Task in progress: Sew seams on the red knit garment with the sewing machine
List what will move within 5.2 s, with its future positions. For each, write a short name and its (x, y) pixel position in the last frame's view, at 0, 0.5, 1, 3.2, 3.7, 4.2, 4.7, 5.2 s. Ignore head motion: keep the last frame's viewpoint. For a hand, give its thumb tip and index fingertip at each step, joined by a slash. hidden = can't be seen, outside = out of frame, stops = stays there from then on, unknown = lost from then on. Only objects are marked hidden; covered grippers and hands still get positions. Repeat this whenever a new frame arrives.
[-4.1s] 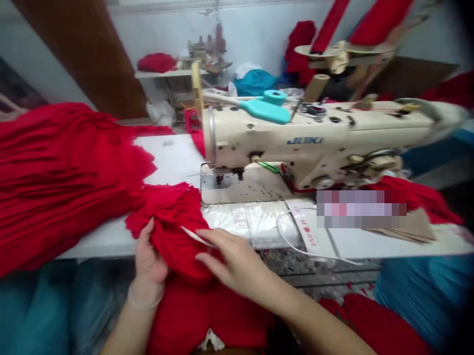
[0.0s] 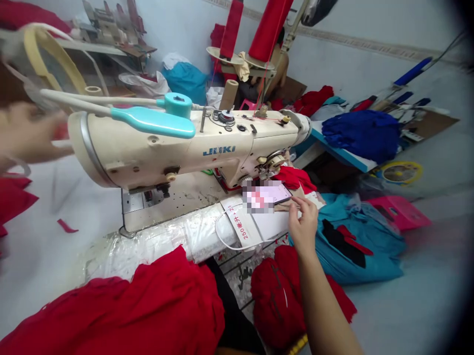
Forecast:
green thread snips: (195, 176) (195, 176) (195, 176) hidden (219, 207) (222, 191) stops
right hand: (293, 204)/(290, 197) (288, 204)/(282, 198) (166, 292)/(144, 292) (199, 197)/(199, 193) (226, 192)/(239, 190) (232, 188)/(250, 180) (218, 199)/(216, 195) unknown

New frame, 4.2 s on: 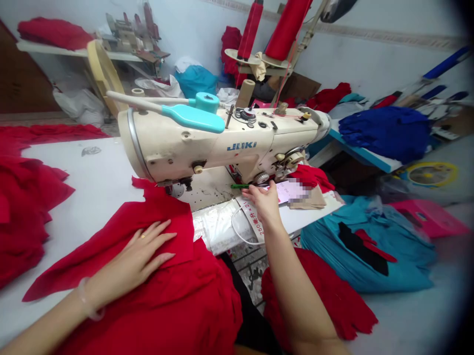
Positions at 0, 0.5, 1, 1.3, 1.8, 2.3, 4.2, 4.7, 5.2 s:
red knit garment panel: (130, 242) (132, 240) (137, 234) (137, 235) (137, 231) (139, 231) (146, 232) stops
left hand: (169, 255)/(176, 235) (180, 231)/(183, 228) (180, 235)/(184, 229) (180, 237)/(184, 231) (178, 238)/(184, 226) (177, 239)/(182, 217) unknown
right hand: (249, 184)/(267, 178) (236, 195)/(233, 191) unknown

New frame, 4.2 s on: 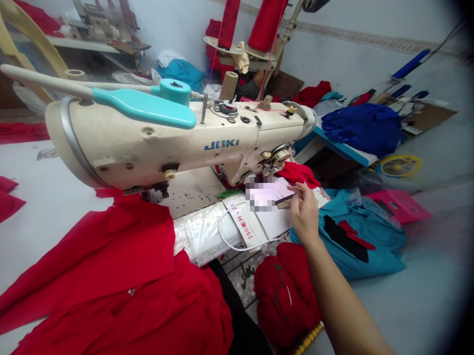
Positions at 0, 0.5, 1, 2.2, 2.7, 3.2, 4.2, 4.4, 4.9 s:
red knit garment panel: (107, 254) (107, 254) (107, 254) (95, 268) (147, 247) (146, 239) (133, 244) (136, 241) (136, 241)
right hand: (296, 196)/(295, 184) (270, 200)/(266, 186) (231, 218)/(220, 206) (133, 248)/(116, 250) (213, 244)/(209, 234) (167, 240)/(182, 246) (165, 246)/(159, 226) (166, 267)/(158, 262) (175, 318)/(178, 328)

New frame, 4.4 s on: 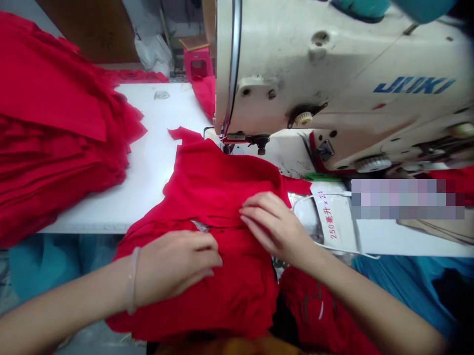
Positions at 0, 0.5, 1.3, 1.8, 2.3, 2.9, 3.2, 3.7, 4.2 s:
red knit garment panel: (222, 187) (222, 187) (222, 187) (222, 187) (222, 187) (236, 159) (226, 161) (222, 162) (217, 162)
red knit garment panel: hidden (229, 251) (183, 243) (197, 205) (198, 186) (203, 196) (205, 202) (206, 206) (206, 206)
left hand: (214, 264)/(221, 263) (219, 229)/(231, 234) (188, 207)/(197, 207) (202, 170)/(207, 171) (217, 156)/(215, 157) (218, 174)/(226, 170) (212, 198)/(229, 193) (214, 195)/(229, 191) (217, 193)/(224, 189)
right hand: (245, 218)/(238, 211) (250, 263)/(249, 272) (223, 285)/(196, 270) (223, 206)/(214, 205) (232, 190)/(225, 189) (233, 195)/(224, 195) (240, 191)/(225, 191) (233, 190)/(227, 194) (230, 186)/(229, 188)

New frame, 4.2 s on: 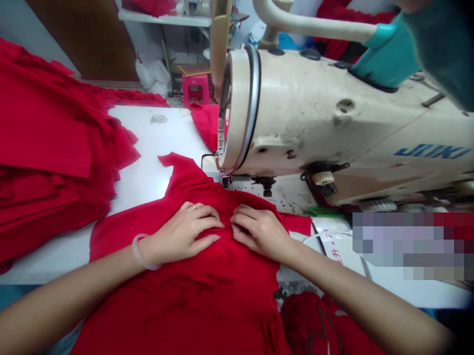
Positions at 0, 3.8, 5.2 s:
red knit garment panel: (204, 251) hidden (221, 238)
right hand: (232, 227)/(230, 227) (274, 232)/(268, 216) (238, 209)/(231, 191)

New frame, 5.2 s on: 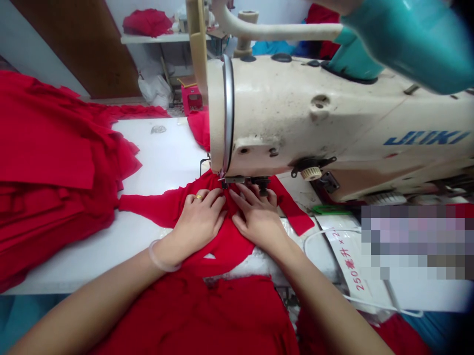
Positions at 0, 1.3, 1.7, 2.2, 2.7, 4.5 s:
red knit garment panel: (222, 212) (218, 223) (219, 231) (218, 228) stops
red knit garment panel: (222, 242) (219, 270) (211, 289) (217, 292) (218, 287) (213, 279)
left hand: (224, 210)/(225, 200) (212, 266)/(203, 254) (186, 308)/(184, 311) (202, 271)/(214, 250) (194, 259)/(191, 265) unknown
right hand: (238, 211)/(230, 194) (234, 308)/(237, 320) outside/(217, 331) (233, 330)/(227, 308) (237, 340)/outside outside/(200, 342)

